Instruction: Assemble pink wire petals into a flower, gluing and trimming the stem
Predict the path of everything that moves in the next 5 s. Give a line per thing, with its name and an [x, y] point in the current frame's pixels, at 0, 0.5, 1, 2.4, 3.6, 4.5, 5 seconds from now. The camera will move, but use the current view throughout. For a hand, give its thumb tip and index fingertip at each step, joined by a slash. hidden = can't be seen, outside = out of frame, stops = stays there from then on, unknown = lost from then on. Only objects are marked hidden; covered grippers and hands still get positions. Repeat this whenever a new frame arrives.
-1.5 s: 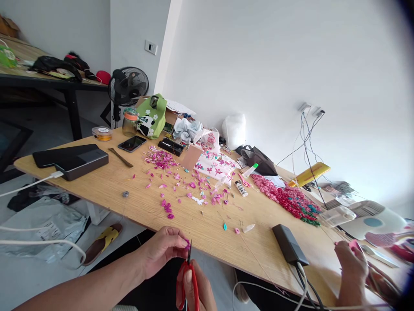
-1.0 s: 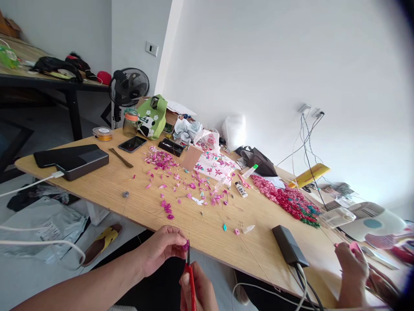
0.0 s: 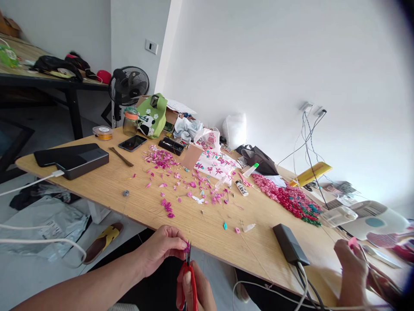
red-handled scissors: [188, 273] [188, 274] [189, 271] [188, 275] [189, 280] [212, 253] [209, 254]
pink petal cluster on wire: [186, 249] [187, 249] [189, 245] [186, 249] [185, 258] [196, 250] [191, 260]
left hand: [188, 246]/[188, 249] [189, 247]/[189, 248] [191, 237]/[190, 248] [189, 244]/[187, 249] [189, 254]/[186, 258] [178, 230]/[187, 233] [193, 260]/[188, 261]
right hand: [364, 256]/[353, 235] [354, 251]/[374, 274] [355, 243]/[349, 240] [182, 282]/[180, 275] outside/[369, 306] [202, 250]/[205, 253] [196, 254]/[200, 256]

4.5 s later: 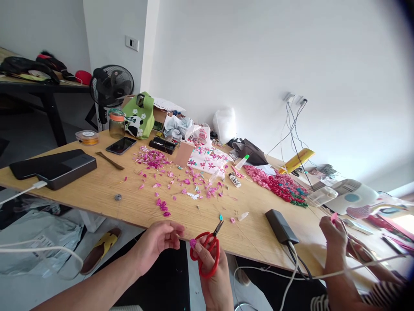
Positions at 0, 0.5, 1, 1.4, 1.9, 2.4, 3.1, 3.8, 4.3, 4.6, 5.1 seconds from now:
red-handled scissors: [208, 244] [205, 246] [203, 246] [196, 263] [194, 275] [196, 274] [199, 274] [193, 234] [186, 233] [189, 229] [193, 226]
pink petal cluster on wire: [193, 244] [188, 254] [187, 254] [184, 244] [185, 248] [186, 249] [187, 252] [181, 231] [179, 224] [177, 221] [182, 218]
left hand: [174, 227]/[183, 229] [190, 254]/[186, 256] [189, 252]/[185, 257] [185, 243]/[183, 247] [185, 247]/[184, 251] [187, 250]/[184, 253] [187, 253]/[185, 256] [183, 227]/[184, 232] [178, 224]/[176, 232] [174, 210]/[179, 224] [180, 213]/[181, 224]
right hand: [198, 243]/[201, 246] [192, 248]/[197, 249] [189, 248]/[196, 248] [193, 257]/[186, 265] [190, 271]/[185, 283] [193, 269]/[188, 282] [190, 272]/[195, 283] [179, 236]/[184, 236] [172, 236]/[180, 239] [175, 232]/[181, 235] [179, 230]/[185, 235]

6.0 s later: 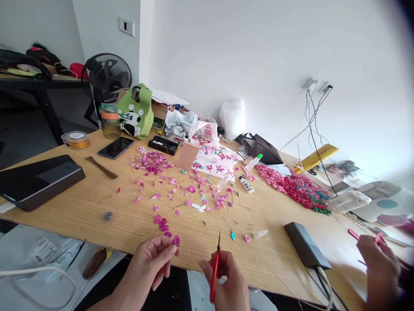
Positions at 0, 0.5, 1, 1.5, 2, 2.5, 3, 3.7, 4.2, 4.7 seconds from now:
red-handled scissors: [216, 263] [216, 247] [224, 252] stops
pink petal cluster on wire: [177, 241] [179, 248] [184, 264] [187, 258] [196, 241] [189, 228] stops
pink petal cluster on wire: [168, 234] [168, 234] [168, 234] [168, 234] [168, 234] [168, 234] [168, 234] [180, 257] [185, 273] [182, 279]
left hand: [179, 244]/[177, 255] [182, 250]/[175, 265] [187, 266]/[181, 279] [185, 266]/[179, 279] [158, 246]/[161, 253] [154, 237]/[160, 242] [156, 238]/[162, 242] [167, 261]/[172, 264] [166, 273]/[182, 279] [166, 274]/[182, 282]
right hand: [197, 263]/[204, 264] [221, 252]/[219, 252] [187, 259]/[185, 269] [191, 254]/[188, 266] [198, 238]/[197, 245] [192, 223]/[191, 237] [198, 230]/[196, 243] [185, 258]/[182, 262] [194, 272]/[184, 264] [192, 281]/[186, 274]

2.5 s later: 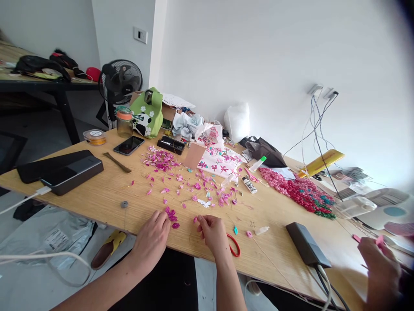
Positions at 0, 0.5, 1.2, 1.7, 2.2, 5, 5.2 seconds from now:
pink petal cluster on wire: [175, 225] [175, 225] [188, 241] [193, 252] [191, 257] hidden hidden
left hand: [164, 225]/[169, 230] [167, 226]/[171, 231] [178, 242]/[183, 246] [179, 249]/[193, 254] [178, 250]/[192, 256] unknown
right hand: [199, 215]/[197, 228] [204, 221]/[202, 233] [194, 240]/[190, 246] [203, 251]/[193, 246] [201, 258]/[195, 253] unknown

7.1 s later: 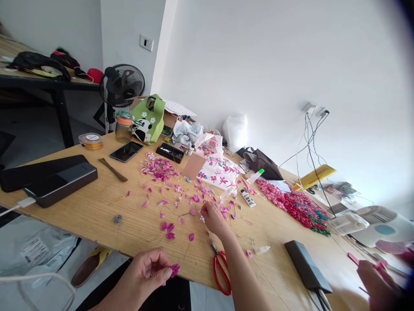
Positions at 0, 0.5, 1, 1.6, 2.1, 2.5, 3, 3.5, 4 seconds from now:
pink petal cluster on wire: [175, 270] [182, 243] [188, 229] [188, 242] [187, 253] [187, 260] [183, 263] [181, 244] [180, 235]
white wire petal: [202, 219] [207, 210] [191, 234] [193, 237] [190, 246] [187, 253] [184, 255] [182, 249] [181, 239]
left hand: [175, 266]/[166, 279] [180, 243]/[178, 251] [192, 235]/[193, 236] [196, 246]/[196, 244] [192, 248]/[192, 249] [192, 255]/[190, 259] [191, 255]/[187, 261] [184, 247]/[179, 258] [183, 237]/[179, 245]
right hand: [205, 212]/[203, 213] [209, 210]/[210, 206] [198, 237]/[198, 233] [196, 246]/[197, 233] [188, 250]/[181, 243] [187, 253]/[182, 246] [181, 261]/[173, 256] [216, 223]/[208, 220] [209, 221]/[202, 222]

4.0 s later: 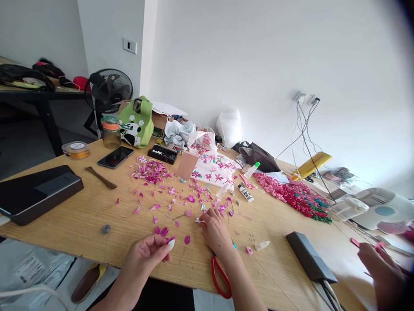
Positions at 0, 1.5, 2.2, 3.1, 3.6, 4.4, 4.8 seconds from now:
pink petal cluster on wire: [171, 240] [192, 218] [192, 229] hidden hidden hidden hidden
white wire petal: [171, 244] [194, 222] [194, 232] [192, 245] [190, 247] [189, 253] [188, 252]
white wire petal: [199, 220] [206, 217] [197, 238] [196, 239] [195, 242] [194, 247] [192, 248]
left hand: [174, 242]/[170, 252] [197, 222]/[192, 224] [195, 234]/[194, 231] [197, 248]/[194, 246] [195, 250]/[192, 251] [183, 234]/[192, 250] [190, 246]/[192, 252]
right hand: [205, 222]/[199, 224] [207, 209]/[209, 211] [199, 229]/[200, 224] [196, 242]/[196, 238] [195, 246]/[192, 246] [191, 248]/[192, 253] [190, 247]/[192, 253]

